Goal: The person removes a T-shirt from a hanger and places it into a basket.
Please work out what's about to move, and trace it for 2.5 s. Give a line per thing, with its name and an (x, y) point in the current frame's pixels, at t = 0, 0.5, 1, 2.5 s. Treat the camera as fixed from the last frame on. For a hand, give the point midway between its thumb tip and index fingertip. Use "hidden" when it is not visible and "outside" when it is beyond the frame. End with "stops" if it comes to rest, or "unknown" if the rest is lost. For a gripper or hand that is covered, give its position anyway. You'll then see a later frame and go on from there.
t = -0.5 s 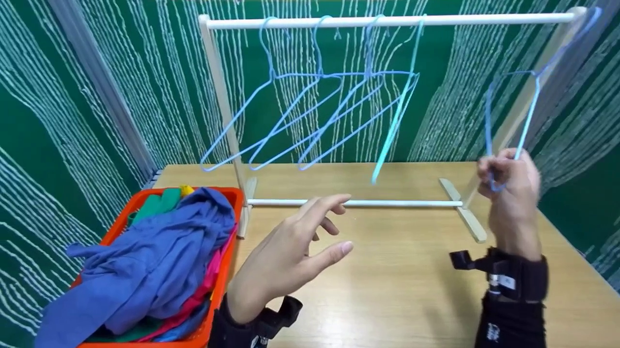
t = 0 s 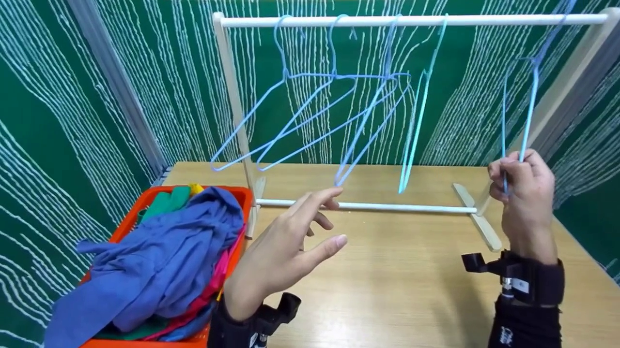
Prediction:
light blue wire hanger: (521, 102) (474, 110) stops
left hand: (358, 213) (329, 196) (283, 191) (279, 197)
right hand: (517, 158) (510, 162) (619, 207) (579, 216)

